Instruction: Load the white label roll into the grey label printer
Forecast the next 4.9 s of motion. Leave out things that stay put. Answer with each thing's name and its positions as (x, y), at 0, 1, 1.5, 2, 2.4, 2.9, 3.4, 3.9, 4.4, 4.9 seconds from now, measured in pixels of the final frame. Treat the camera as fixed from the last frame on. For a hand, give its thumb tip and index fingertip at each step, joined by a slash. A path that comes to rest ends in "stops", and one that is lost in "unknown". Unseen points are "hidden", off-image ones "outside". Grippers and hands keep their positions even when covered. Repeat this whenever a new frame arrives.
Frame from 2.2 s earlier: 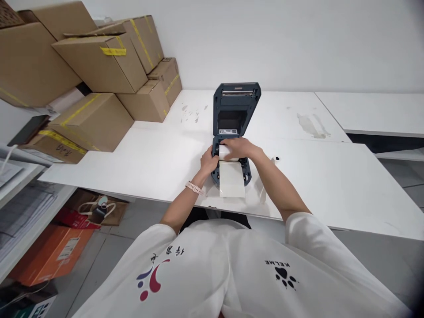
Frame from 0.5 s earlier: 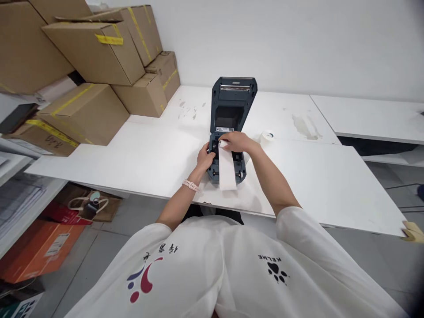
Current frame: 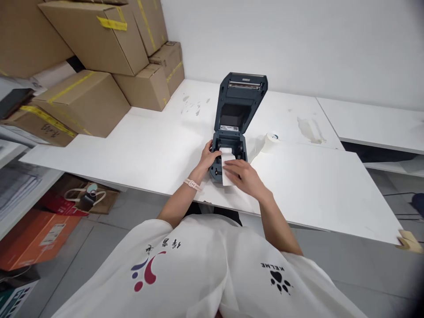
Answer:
grey label printer with hinged lid: (231, 132) (231, 132) (232, 134) (231, 151) (232, 151) (233, 152) (233, 152) (234, 138) (233, 131) (233, 131)
small white label roll: (227, 153) (228, 154) (228, 154) (228, 154) (228, 154) (228, 154) (228, 154) (228, 154) (228, 151) (273, 162)
left hand: (221, 152)/(216, 139) (225, 158)/(215, 146) (226, 173)/(212, 155) (227, 164)/(219, 153) (223, 170)/(216, 162) (232, 182)/(229, 193) (205, 168)/(204, 183) (221, 152)/(214, 140) (216, 155)/(212, 134) (217, 154)/(211, 136)
right hand: (228, 171)/(221, 166) (237, 169)/(231, 159) (282, 80)/(260, 79) (242, 166)/(236, 153) (243, 166)/(237, 155) (241, 167)/(236, 158) (238, 172)/(241, 159) (267, 105)/(287, 79) (229, 147)/(222, 144) (268, 166)/(264, 158)

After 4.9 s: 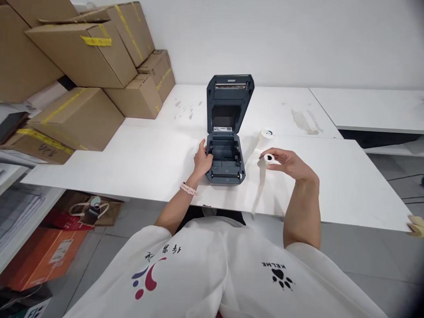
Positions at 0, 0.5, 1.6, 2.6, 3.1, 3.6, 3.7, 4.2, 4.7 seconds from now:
grey label printer with hinged lid: (225, 133) (225, 133) (225, 133) (225, 133) (225, 144) (226, 155) stops
large white label roll: (265, 140) (265, 140) (221, 151) stops
left hand: (212, 157)/(205, 139) (211, 157)/(204, 139) (209, 157)/(204, 140) (218, 170)/(207, 158) (213, 168)/(207, 158) unknown
right hand: (262, 165)/(259, 157) (268, 146)/(277, 129) (218, 163)/(213, 152) (230, 155)/(228, 150) unknown

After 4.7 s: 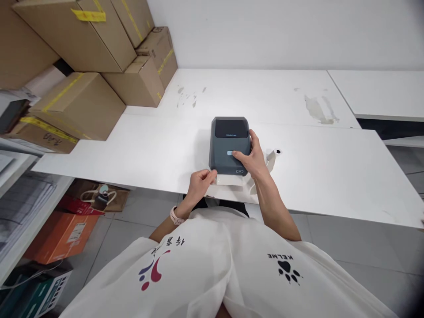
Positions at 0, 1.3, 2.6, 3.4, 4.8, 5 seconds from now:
grey label printer with hinged lid: (230, 146) (229, 122) stops
small white label roll: (276, 154) (276, 154) (276, 154) (226, 142) stops
left hand: (216, 170)/(211, 183) (217, 147)/(216, 130) (216, 148)/(216, 130) (216, 148)/(217, 131) (227, 165)/(209, 144) (229, 165)/(210, 142)
right hand: (232, 150)/(249, 127) (244, 92)/(264, 58) (280, 150)/(284, 133) (227, 146)/(219, 140) (266, 53)/(257, 48) (267, 62)/(252, 64)

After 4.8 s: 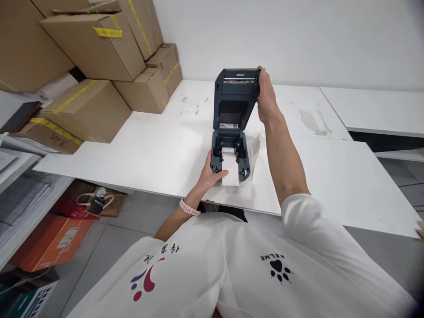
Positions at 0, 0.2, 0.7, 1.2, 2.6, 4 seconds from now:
grey label printer with hinged lid: (231, 129) (232, 130) (231, 129) (233, 143) (231, 128) (231, 128)
left hand: (228, 169)/(211, 149) (230, 170)/(212, 146) (247, 191)/(242, 164) (205, 163)/(208, 160) (232, 184)/(225, 194) (217, 153)/(219, 138)
right hand: (266, 70)/(258, 65) (267, 78)/(253, 79) (267, 75)/(251, 79) (276, 117)/(250, 117) (233, 155)/(251, 138) (229, 151)/(223, 148)

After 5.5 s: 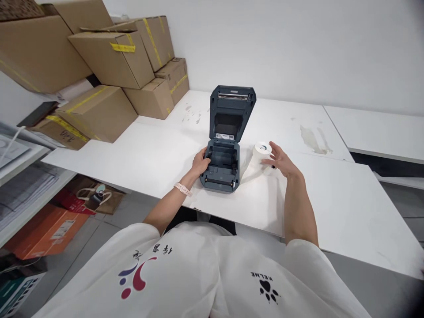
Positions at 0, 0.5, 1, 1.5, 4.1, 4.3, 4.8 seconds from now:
grey label printer with hinged lid: (225, 140) (225, 140) (225, 140) (225, 140) (220, 163) stops
large white label roll: (261, 155) (241, 147) (221, 157) stops
left hand: (209, 162)/(212, 147) (209, 162)/(211, 147) (209, 163)/(212, 148) (211, 162)/(212, 148) (212, 170)/(208, 159) (212, 170)/(209, 161) (215, 194)/(209, 202)
right hand: (262, 161)/(267, 145) (241, 154)/(234, 142) (221, 164)/(216, 152) (217, 186)/(214, 179) (233, 177)/(226, 170) stops

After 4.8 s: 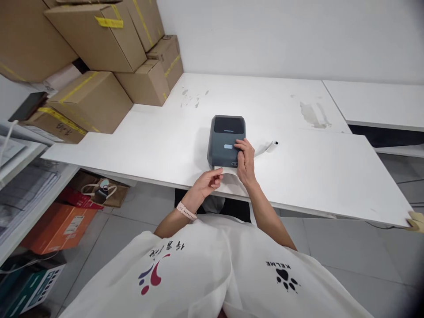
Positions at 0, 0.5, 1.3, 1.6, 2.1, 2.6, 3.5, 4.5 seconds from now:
grey label printer with hinged lid: (227, 141) (227, 141) (228, 122) stops
large white label roll: (226, 139) (226, 139) (226, 139) (226, 139) (230, 135) (263, 128) stops
small white label roll: (274, 144) (274, 144) (274, 144) (274, 144) (274, 144) (274, 144) (223, 133) (223, 141)
left hand: (225, 171)/(219, 179) (205, 157)/(205, 152) (211, 141)/(207, 131) (211, 143)/(211, 140) stops
right hand: (241, 153)/(233, 146) (231, 158)/(232, 147) (250, 92)/(263, 67) (231, 99)/(234, 82) (230, 143)/(223, 121) (259, 129)/(265, 117) (222, 134)/(219, 130) (222, 157)/(217, 154)

